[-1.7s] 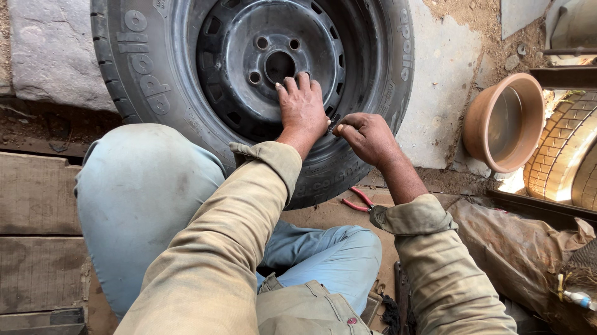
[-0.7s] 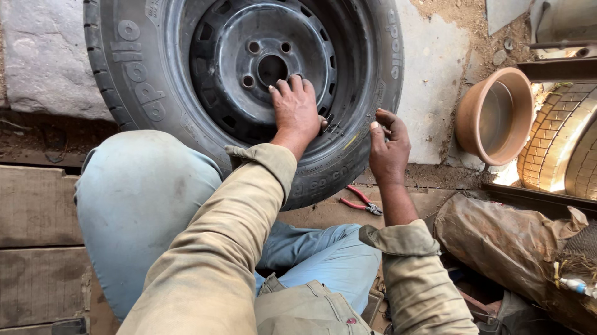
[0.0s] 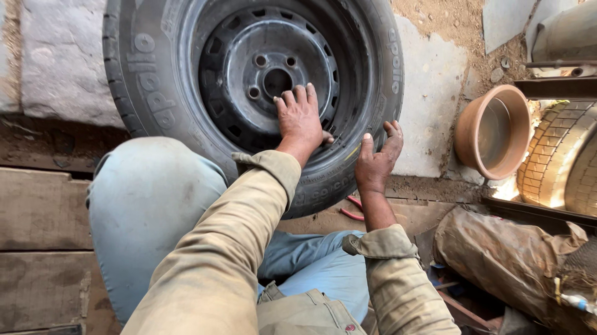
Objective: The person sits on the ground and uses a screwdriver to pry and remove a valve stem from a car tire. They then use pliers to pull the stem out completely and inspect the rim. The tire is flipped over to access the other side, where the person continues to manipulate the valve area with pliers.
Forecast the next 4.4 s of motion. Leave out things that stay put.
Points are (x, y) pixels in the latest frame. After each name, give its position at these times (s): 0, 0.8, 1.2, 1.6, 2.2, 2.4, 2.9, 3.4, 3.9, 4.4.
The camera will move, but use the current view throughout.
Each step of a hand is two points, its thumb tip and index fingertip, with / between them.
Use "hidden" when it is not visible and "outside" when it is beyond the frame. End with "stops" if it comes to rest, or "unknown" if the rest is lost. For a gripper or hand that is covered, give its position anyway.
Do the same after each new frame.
left hand: (330, 139)/(307, 80) (307, 125)/(280, 106) (306, 129)/(280, 108) (305, 125)/(285, 99) (309, 118)/(284, 88) (321, 134)/(309, 98) (324, 135)/(317, 107) (322, 146)/(305, 101) (318, 141)/(299, 82) (318, 138)/(293, 78)
right hand: (369, 136)/(389, 123) (374, 143)/(394, 149) (367, 153)/(382, 155) (359, 158)/(377, 161) (369, 145)/(393, 150) (370, 143)/(393, 148) (369, 148)/(391, 151) stops

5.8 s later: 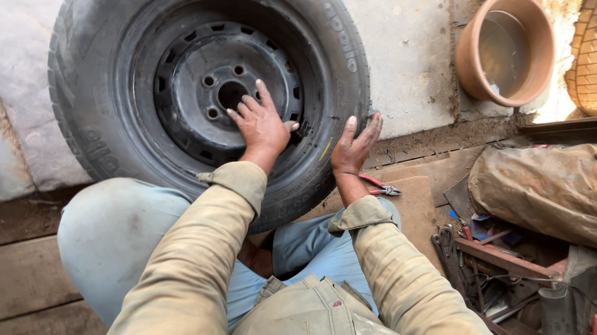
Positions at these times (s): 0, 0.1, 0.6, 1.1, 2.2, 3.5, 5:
red-handled pliers: (381, 187) (381, 187) (381, 187) (381, 187) (446, 122) (293, 173) (321, 174)
left hand: (300, 127)/(253, 79) (303, 128)/(253, 79) (304, 133)/(254, 78) (296, 129)/(242, 82) (317, 113)/(283, 107) (288, 133)/(281, 129) (303, 175)/(322, 152)
right hand: (353, 119)/(378, 113) (353, 119)/(379, 114) (354, 119)/(379, 114) (375, 147)/(377, 149) (447, 180)/(448, 178) (290, 199)/(273, 176) (322, 176)/(307, 181)

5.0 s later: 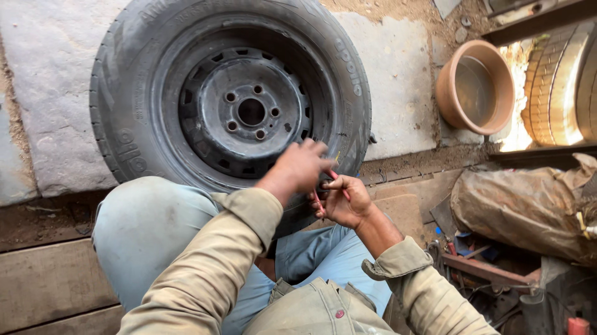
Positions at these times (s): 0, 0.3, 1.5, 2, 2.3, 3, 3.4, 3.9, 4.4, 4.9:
red-handled pliers: (326, 184) (328, 190) (336, 151) (339, 137) (332, 128) (320, 135) (338, 141) (358, 190) (314, 177) (313, 167)
left hand: (314, 182)/(331, 162) (318, 183)/(331, 174) (284, 119)/(280, 113) (282, 121)/(280, 114) (282, 119)/(281, 113) (286, 116)/(288, 112) (288, 119)/(290, 115) (289, 129)/(287, 122) (300, 151)/(288, 158) (301, 150)/(296, 152)
right hand: (332, 182)/(319, 187) (333, 182)/(317, 189) (365, 174)/(361, 140) (381, 142)/(353, 116) (367, 114)/(338, 105) (335, 134)/(327, 101) (360, 142)/(346, 123) (356, 191)/(353, 193) (311, 197)/(295, 180) (302, 183)/(292, 166)

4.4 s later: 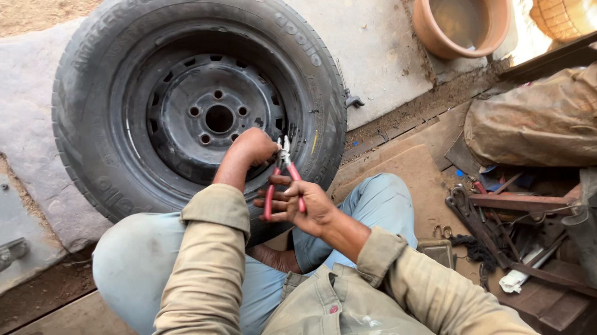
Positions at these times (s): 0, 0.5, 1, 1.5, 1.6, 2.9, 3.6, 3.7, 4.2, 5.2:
red-handled pliers: (284, 172) (283, 162) (282, 162) (294, 158) (293, 156) (295, 139) (354, 155) (355, 156) (356, 149) (333, 155)
left hand: (275, 146)/(267, 157) (277, 145)/(274, 148) (275, 142)/(270, 140) (257, 140)/(254, 137) (257, 138)/(252, 135) (217, 108)/(220, 103) (281, 136)/(279, 134) (280, 129)/(277, 127) (280, 126)/(278, 124) (270, 121)/(222, 82)
right hand: (288, 192)/(271, 179) (279, 180)/(266, 167) (280, 176)/(272, 179) (308, 164)/(312, 177) (310, 158)/(317, 168) (310, 138)/(323, 143) (358, 175)/(346, 171) (358, 174)/(345, 170) (354, 164)/(345, 156) (340, 167)/(328, 163)

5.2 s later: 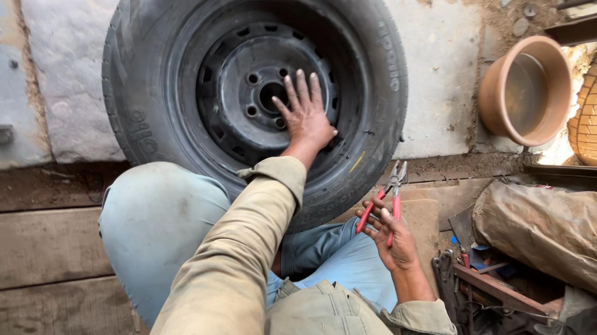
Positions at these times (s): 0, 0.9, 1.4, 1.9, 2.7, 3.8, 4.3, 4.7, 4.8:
red-handled pliers: (389, 197) (402, 189) (427, 236) (427, 170) (427, 137) stops
T-handle valve screwdriver: (413, 147) (413, 147) (413, 147) (413, 147) (407, 130) (395, 185) (365, 184) (387, 185) (401, 187)
left hand: (336, 132)/(310, 72) (334, 135)/(305, 70) (346, 159)/(304, 98) (343, 168)/(293, 114) (332, 153)/(285, 109) (339, 155)/(293, 107) (326, 148)/(296, 105) (331, 149)/(298, 108) (326, 129)/(311, 113)
right hand: (387, 211)/(373, 199) (389, 210)/(389, 197) (444, 226)/(455, 229) (427, 177)/(428, 173) (394, 156)/(392, 149) (397, 184)/(401, 168) (375, 181)/(374, 171) (392, 175)/(388, 168) (405, 177)/(398, 169)

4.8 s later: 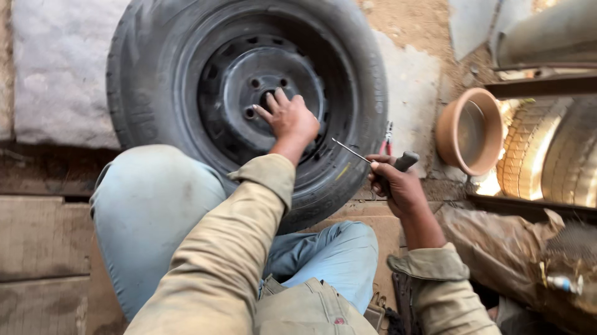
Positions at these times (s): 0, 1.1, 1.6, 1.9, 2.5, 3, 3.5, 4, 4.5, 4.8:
T-handle valve screwdriver: (375, 163) (373, 177) (373, 176) (369, 177) (375, 185) (379, 186) (381, 186) (369, 185) (351, 176) (348, 170)
left hand: (310, 119)/(297, 104) (333, 129)/(332, 134) (334, 124)/(332, 131) (332, 127)/(331, 133) (307, 100)/(300, 111) (286, 103)/(279, 103) (282, 104)/(280, 106) (304, 119)/(291, 117) (328, 161)/(298, 116) (331, 162)/(295, 103)
right hand: (375, 166)/(370, 160) (366, 178)/(364, 166) (362, 177)/(363, 164) (357, 177)/(359, 164) (362, 185)/(364, 172) (366, 187)/(366, 175) (368, 186)/(368, 174) (359, 190)/(359, 179) (353, 183)/(355, 176) (351, 178)/(352, 171)

